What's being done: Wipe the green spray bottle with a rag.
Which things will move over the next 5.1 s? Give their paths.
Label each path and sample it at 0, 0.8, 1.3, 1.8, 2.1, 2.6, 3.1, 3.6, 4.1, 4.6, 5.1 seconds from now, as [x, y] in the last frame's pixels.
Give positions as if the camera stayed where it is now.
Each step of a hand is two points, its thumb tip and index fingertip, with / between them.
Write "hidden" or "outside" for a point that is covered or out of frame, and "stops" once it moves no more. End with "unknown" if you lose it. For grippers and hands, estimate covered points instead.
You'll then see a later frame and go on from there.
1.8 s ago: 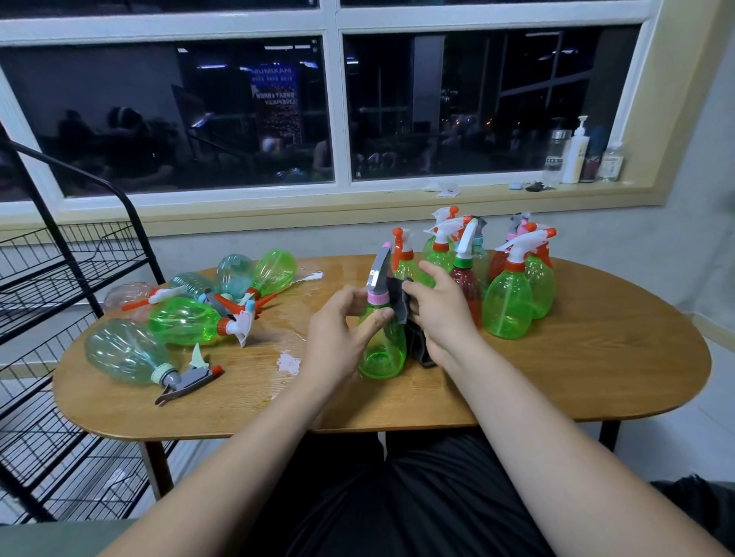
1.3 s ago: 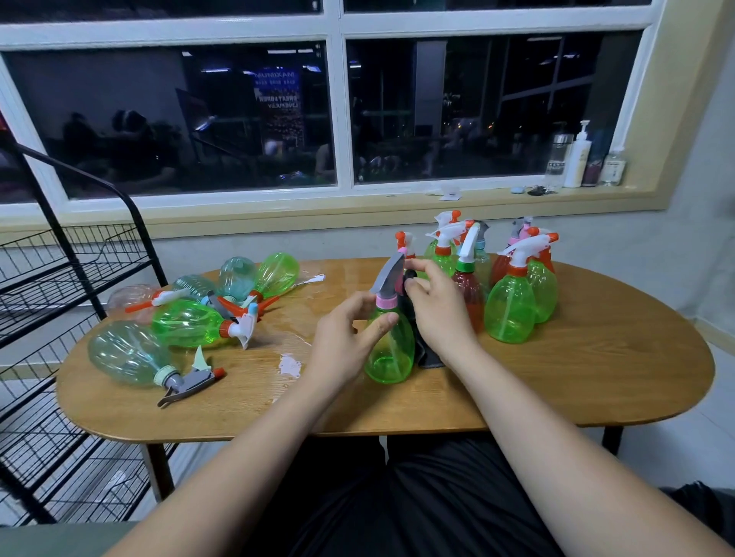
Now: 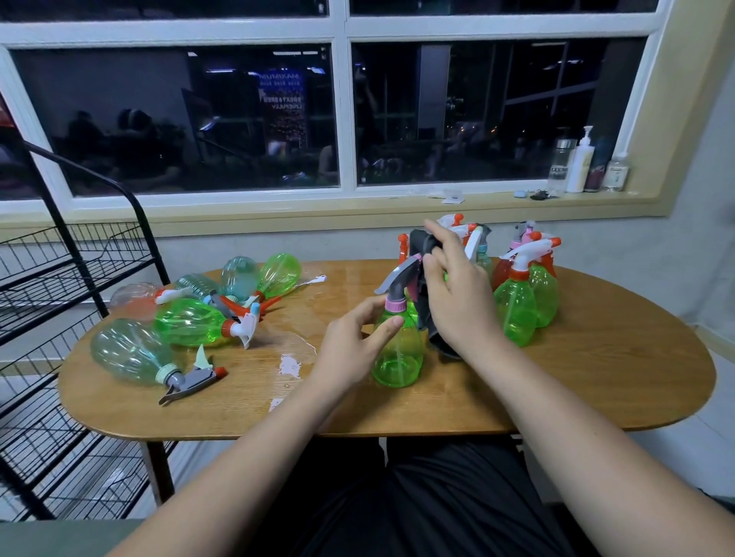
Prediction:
dark gray rag: [425, 287] [379, 288] [425, 287] [436, 318] [429, 318] [429, 322] [435, 324] [422, 303] [436, 303] [434, 331] [427, 343]
left hand: [399, 318]/[396, 303] [399, 321]/[395, 317] [402, 321]/[396, 306] [394, 306]/[396, 287] [406, 315]/[391, 276] [407, 301]/[387, 257] [414, 289]/[408, 264] [414, 286]/[409, 275] [415, 289]/[404, 251] [409, 333]/[381, 304] [409, 341]/[371, 325]
right hand: [433, 254]/[427, 224] [396, 287]/[381, 268] [447, 252]/[429, 240] [461, 299]/[448, 282] [443, 303]/[432, 280] [440, 308]/[430, 283] [442, 315]/[439, 282] [423, 311]/[451, 265] [445, 304]/[467, 266] [445, 330]/[453, 301] [433, 338]/[434, 346]

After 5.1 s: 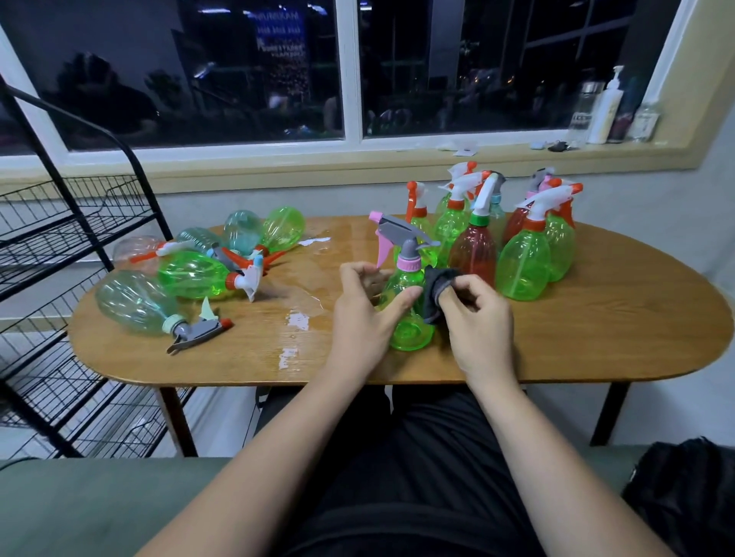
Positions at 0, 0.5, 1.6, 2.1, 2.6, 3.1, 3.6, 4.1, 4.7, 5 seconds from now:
dark gray rag: [435, 293] [438, 290] [421, 325] [416, 305] [416, 321] [414, 317] [415, 323] [415, 318] [412, 320] [424, 316]
left hand: [416, 291]/[377, 275] [414, 291]/[390, 282] [393, 276]/[397, 269] [393, 277]/[396, 275] [395, 276]/[394, 269] [403, 283]/[392, 275] [394, 278]/[390, 263] [395, 278]/[396, 270] [392, 277]/[398, 262] [396, 276]/[396, 263]
right hand: [441, 287]/[442, 296] [432, 287]/[458, 269] [416, 334]/[411, 297] [411, 306]/[399, 275] [406, 328]/[408, 308] [404, 318]/[400, 289] [397, 333]/[407, 307] [399, 318]/[404, 295] [401, 322]/[405, 283] [398, 341]/[408, 307]

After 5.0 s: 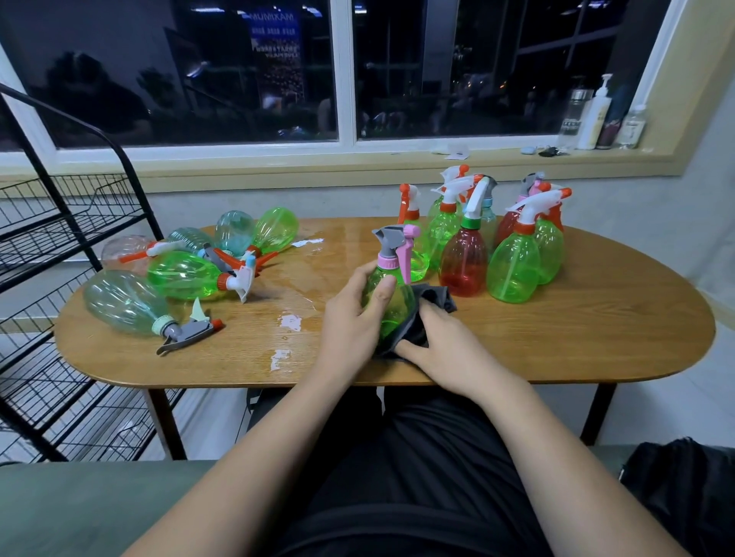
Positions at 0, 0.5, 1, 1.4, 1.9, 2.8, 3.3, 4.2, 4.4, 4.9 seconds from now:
left hand: [389, 278]/[389, 265] [394, 284]/[387, 271] [387, 279]/[388, 263] [394, 282]/[385, 268] [396, 284]/[395, 276] [402, 288]/[392, 276] [390, 283]/[390, 267] [395, 290]/[392, 269] [408, 294]/[387, 271] [409, 301]/[385, 275]
right hand: [390, 343]/[400, 309] [393, 319]/[396, 286] [392, 323]/[401, 292] [390, 347]/[408, 323] [391, 317]/[397, 289] [395, 319]/[400, 289] [389, 332]/[403, 302] [385, 315]/[397, 285] [386, 327]/[403, 301] [386, 334]/[403, 308]

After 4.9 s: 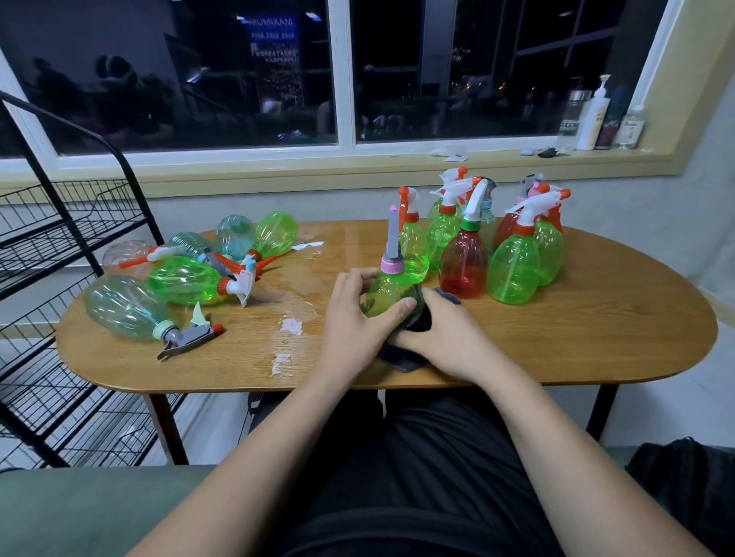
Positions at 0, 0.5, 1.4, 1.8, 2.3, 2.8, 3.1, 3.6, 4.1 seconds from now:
green spray bottle with gray and pink sprayer: [392, 296] [393, 297] [393, 295] [390, 298] [397, 294] [393, 296] [382, 269] [399, 259] [410, 264]
dark gray rag: [412, 327] [412, 323] [408, 320] [418, 324] [407, 329] [419, 327] [418, 331] [425, 316] [439, 318]
left hand: [409, 304]/[385, 278] [405, 299]/[394, 279] [390, 294]/[391, 268] [402, 295]/[388, 268] [392, 300]/[395, 262] [406, 303]/[397, 270] [389, 266]/[373, 248] [403, 259]/[384, 247] [418, 262]/[399, 234]
right hand: [386, 337]/[403, 311] [388, 330]/[398, 284] [384, 319]/[400, 267] [388, 352]/[397, 307] [389, 318]/[395, 277] [389, 347]/[402, 297] [424, 315]/[430, 291] [438, 299]/[424, 289] [453, 293]/[434, 284]

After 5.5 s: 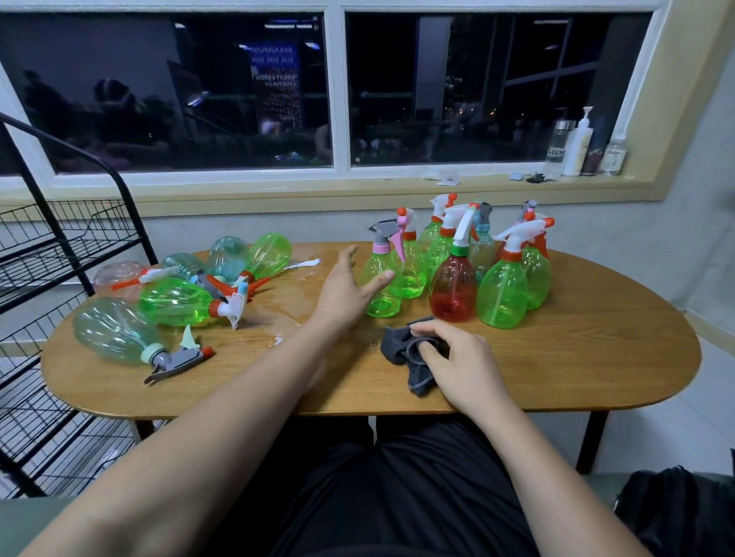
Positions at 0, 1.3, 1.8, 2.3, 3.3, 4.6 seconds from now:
dark gray rag: [410, 351] [408, 354] [411, 352] [412, 350] [399, 351] [401, 339]
pale teal-green spray bottle with gray sprayer: hidden [146, 340] [291, 335] [307, 336] [315, 338] [315, 329]
left hand: [393, 273]/[355, 246] [252, 352]/[241, 342] [369, 365]/[368, 314] [328, 329]/[294, 282] [338, 333]/[305, 293] [332, 332]/[295, 296]
right hand: [426, 343]/[412, 328] [423, 349]/[409, 333] [429, 345]/[422, 325] [437, 331]/[433, 335] [335, 405]/[354, 339] [393, 347]/[397, 335]

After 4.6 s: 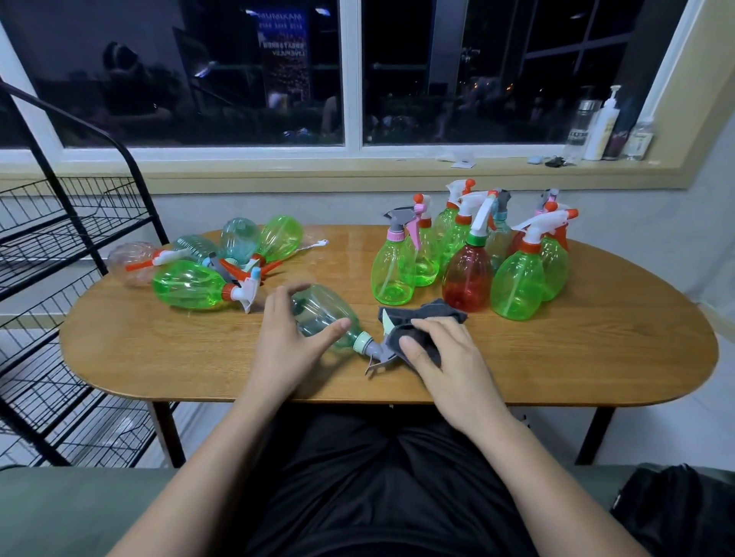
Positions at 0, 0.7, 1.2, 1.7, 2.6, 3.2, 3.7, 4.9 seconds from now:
dark gray rag: [416, 331] [419, 325] [404, 324] [400, 332] [412, 320] [416, 335] [416, 329] [426, 317]
pale teal-green spray bottle with gray sprayer: [333, 323] [328, 321] [339, 313] [338, 311] [345, 311] [348, 313] [355, 311] [385, 312]
left hand: [346, 322]/[309, 284] [342, 322]/[305, 286] [350, 333]/[300, 275] [352, 319]/[318, 283] [359, 305]/[335, 273] [360, 305]/[334, 272] [357, 314]/[363, 277] [392, 321]/[374, 292]
right hand: [408, 339]/[411, 326] [431, 324]/[445, 346] [407, 316]/[396, 314] [380, 352]/[366, 345] [365, 336]/[381, 300] [392, 377]/[391, 336] [409, 368]/[402, 344] [427, 303]/[419, 291]

